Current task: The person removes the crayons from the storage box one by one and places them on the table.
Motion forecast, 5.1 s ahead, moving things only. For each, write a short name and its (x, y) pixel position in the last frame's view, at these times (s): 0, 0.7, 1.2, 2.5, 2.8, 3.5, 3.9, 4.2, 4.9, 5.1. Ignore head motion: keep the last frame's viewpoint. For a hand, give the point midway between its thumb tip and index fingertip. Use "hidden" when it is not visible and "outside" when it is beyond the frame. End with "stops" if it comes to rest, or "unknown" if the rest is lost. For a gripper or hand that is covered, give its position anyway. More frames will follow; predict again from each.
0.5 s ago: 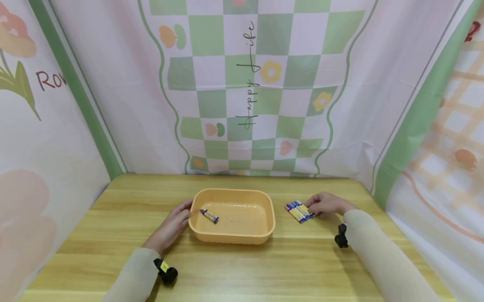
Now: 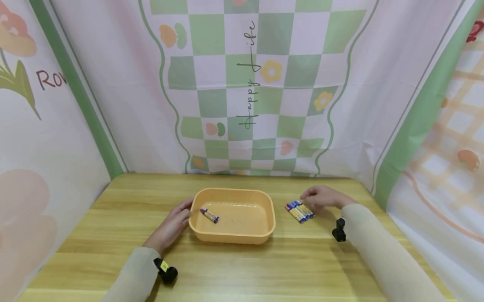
peach crayon with yellow wrapper: (210, 215) (210, 215) (210, 215) (211, 214) (211, 214) (223, 204) (247, 193) (272, 188) (309, 206) (309, 207)
right hand: (314, 201) (277, 187) (247, 194) (221, 214) (222, 214) (233, 205) (257, 192) (282, 189) (321, 207) (320, 207)

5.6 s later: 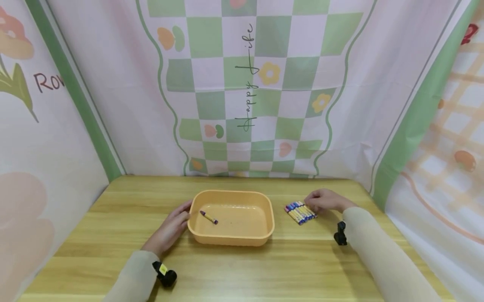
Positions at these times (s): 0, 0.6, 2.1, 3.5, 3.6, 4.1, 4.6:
purple crayon with yellow wrapper: (209, 217) (209, 217) (208, 217) (253, 194) (262, 194) (299, 199) (312, 208)
right hand: (316, 202) (287, 185) (218, 216) (264, 194) (273, 194) (311, 200) (324, 208)

